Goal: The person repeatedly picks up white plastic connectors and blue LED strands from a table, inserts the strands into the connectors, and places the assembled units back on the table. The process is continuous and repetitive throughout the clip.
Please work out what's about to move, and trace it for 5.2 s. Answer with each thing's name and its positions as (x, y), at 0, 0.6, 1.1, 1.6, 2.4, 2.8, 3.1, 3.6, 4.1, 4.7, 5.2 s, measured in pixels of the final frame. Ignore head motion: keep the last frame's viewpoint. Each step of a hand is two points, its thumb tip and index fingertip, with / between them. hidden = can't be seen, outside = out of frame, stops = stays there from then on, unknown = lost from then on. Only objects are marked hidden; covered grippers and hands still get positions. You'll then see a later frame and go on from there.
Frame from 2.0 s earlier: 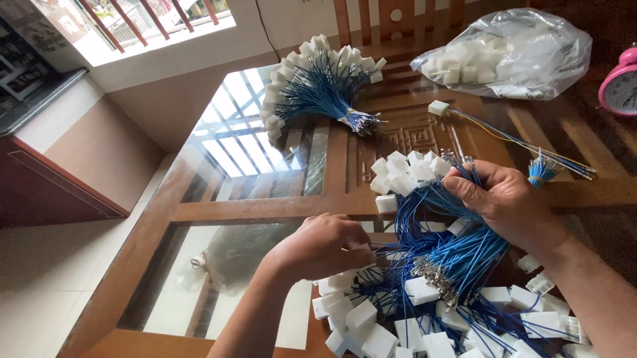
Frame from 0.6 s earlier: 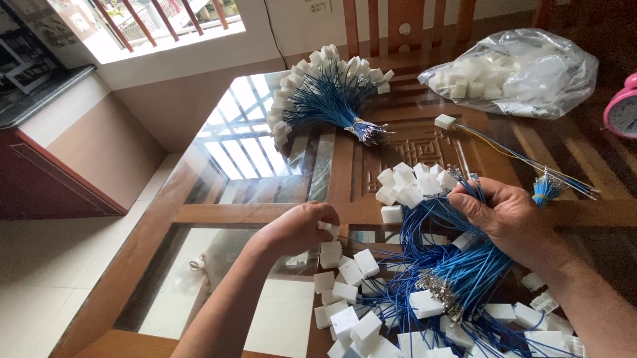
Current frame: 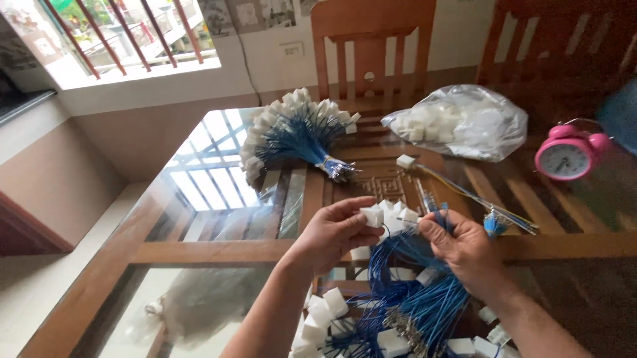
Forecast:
small bunch of blue wires with metal tips: (439, 224) (438, 222) (435, 229) (437, 229) (437, 234) (432, 235) (429, 237) (450, 219) (433, 225) (437, 228) (430, 224)
white plastic connector with blue wire: (371, 216) (377, 219) (381, 226) (383, 226) (390, 231) (393, 232) (396, 234) (409, 216) (393, 225) (401, 215) hidden
left hand: (365, 218)/(375, 202) (372, 211)/(374, 201) (380, 231)/(383, 214) (382, 231)/(386, 214) (390, 237)/(390, 223) (394, 239)/(397, 224) (397, 242)/(400, 226) (418, 219)/(429, 208) (412, 231)/(416, 216) (416, 226)/(421, 204) (305, 280)/(307, 262)
right hand: (422, 224)/(422, 232) (421, 227)/(420, 231) (418, 229)/(418, 238) (418, 232)/(424, 240) (418, 232)/(421, 243) (417, 236)/(420, 247) (413, 235)/(417, 246) (430, 221)/(430, 219) (420, 232)/(420, 233) (424, 240)/(419, 237) (416, 233)/(411, 240)

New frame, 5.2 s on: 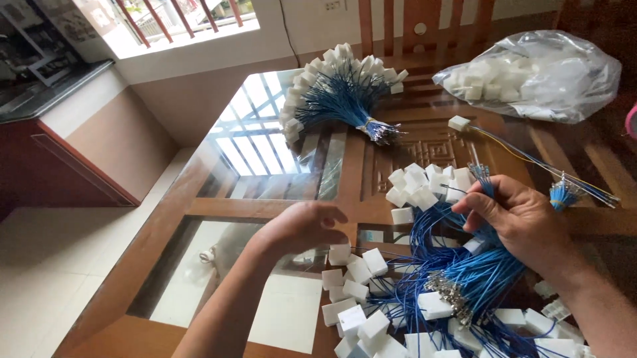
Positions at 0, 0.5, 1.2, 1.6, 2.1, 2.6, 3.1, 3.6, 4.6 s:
small bunch of blue wires with metal tips: (485, 189) (489, 188) (488, 194) (480, 199) (490, 198) stops
white plastic connector with blue wire: (339, 254) (339, 256) (419, 188) (422, 190) (421, 195) (424, 197) (431, 198) (435, 198) (437, 198)
left hand: (344, 239)/(346, 223) (341, 251)/(341, 247) (423, 200)/(430, 172) (411, 188)/(426, 176) (415, 194)/(423, 179) (414, 194)/(422, 177) (425, 198)/(428, 178) (430, 199)/(431, 181) (428, 198)/(431, 184)
right hand: (468, 198)/(461, 206) (469, 195)/(465, 200) (470, 198)/(468, 206) (462, 202)/(460, 208) (462, 204)/(463, 212) (461, 208)/(463, 212) (457, 209)/(455, 212) (462, 208)/(459, 211) (468, 201)/(469, 215)

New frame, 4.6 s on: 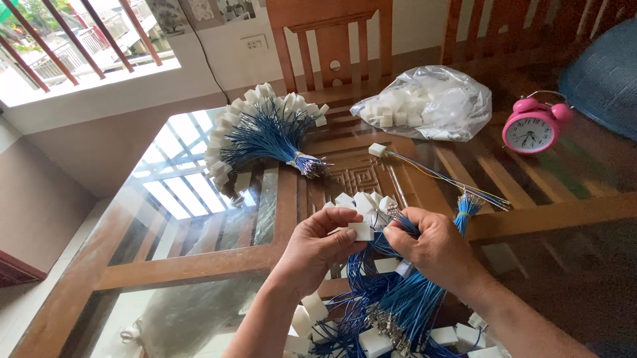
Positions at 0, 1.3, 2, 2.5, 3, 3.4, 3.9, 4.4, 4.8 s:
small bunch of blue wires with metal tips: (405, 225) (410, 221) (406, 224) (405, 228) (405, 227) (407, 226) (404, 232) (400, 232) (427, 200)
white plastic connector with blue wire: (360, 232) (357, 230) (360, 232) (361, 232) (360, 234) (362, 233) (361, 235) (367, 236) (390, 212)
left hand: (353, 233)/(354, 217) (348, 231)/(351, 216) (350, 233)/(353, 217) (352, 234)/(358, 220) (351, 236)/(355, 219) (354, 236)/(355, 219) (356, 238)/(355, 220) (362, 238)/(361, 224) (386, 202)/(404, 191)
right hand: (388, 230)/(391, 243) (392, 224)/(406, 242) (390, 224)/(403, 243) (388, 225)/(406, 244) (389, 228)/(403, 244) (389, 226)/(401, 243) (387, 231)/(404, 247) (381, 234)/(385, 246) (416, 208)/(403, 207)

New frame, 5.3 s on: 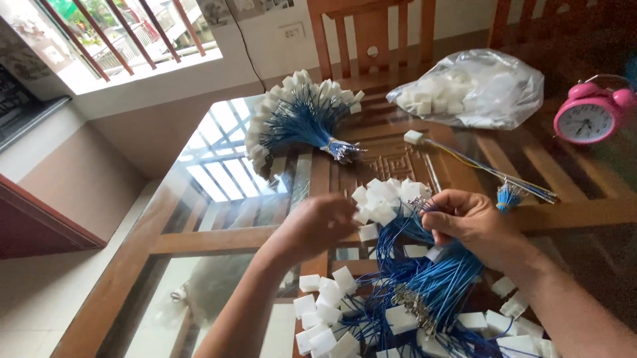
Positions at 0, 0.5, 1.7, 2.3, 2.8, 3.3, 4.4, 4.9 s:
left hand: (356, 226)/(360, 214) (359, 292)/(354, 277) (341, 284)/(342, 298) (389, 335)/(386, 321) (380, 334)/(378, 326) (394, 347)/(381, 330) (377, 342)/(392, 332) outside/(402, 353)

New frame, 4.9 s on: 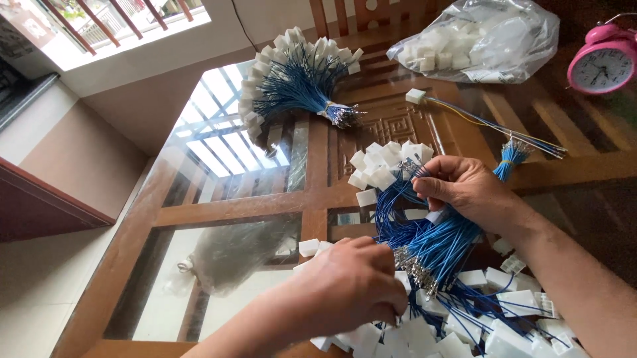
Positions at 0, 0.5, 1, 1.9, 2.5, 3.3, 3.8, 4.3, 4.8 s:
small bunch of blue wires with metal tips: (419, 176) (421, 174) (403, 204) (448, 217) (479, 236) hidden hidden (562, 201) (401, 173)
large tied bundle of light blue wires: (457, 230) (457, 230) (457, 230) (457, 230) (456, 232) (460, 210) (490, 214) (465, 195) (465, 195)
white plastic connector with blue wire: hidden (337, 166) (332, 176) (331, 177) (332, 178) (333, 179) (333, 179) (337, 179) (352, 167)
white plastic connector with blue wire: hidden (322, 173) (316, 184) (315, 184) (316, 186) (317, 186) (316, 187) (320, 188) (334, 176)
left hand: (401, 318)/(402, 310) (345, 177)/(344, 173) (329, 175)/(337, 172) (328, 177)/(341, 171) (330, 178)/(342, 175) (333, 180)/(341, 173) (332, 179)/(346, 175) (336, 180)/(349, 175) (351, 168)/(356, 161)
right hand: (415, 186)/(416, 188) (417, 183)/(417, 189) (402, 211)/(399, 213) (445, 233)/(435, 239) (487, 241)/(433, 230) (466, 232)/(451, 223) (513, 240)/(526, 245) (537, 201)/(493, 197) (402, 170)/(398, 183)

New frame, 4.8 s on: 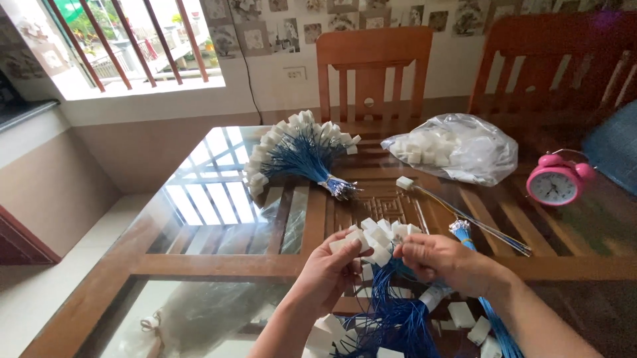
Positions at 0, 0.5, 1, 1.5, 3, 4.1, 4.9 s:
small bunch of blue wires with metal tips: (400, 251) (400, 258) (402, 257) (408, 243) (414, 245) (412, 250) (419, 258)
white plastic connector with blue wire: (357, 240) (372, 250) (380, 252) (384, 247) (381, 247) (379, 256) (387, 258)
white plastic connector with blue wire: (339, 246) (357, 253) (362, 251) (367, 240) (360, 245) (359, 247) (365, 250)
left hand: (357, 240)/(359, 234) (380, 252)/(375, 241) (385, 245)/(384, 239) (388, 234)/(388, 235) (380, 253)/(380, 236) (382, 237)/(376, 251) (386, 245)/(382, 249)
right hand: (402, 249)/(396, 260) (408, 257)/(403, 259) (406, 251)/(400, 257) (406, 244)/(405, 248) (413, 246)/(413, 256) (413, 252)/(409, 261) (408, 262)/(416, 274)

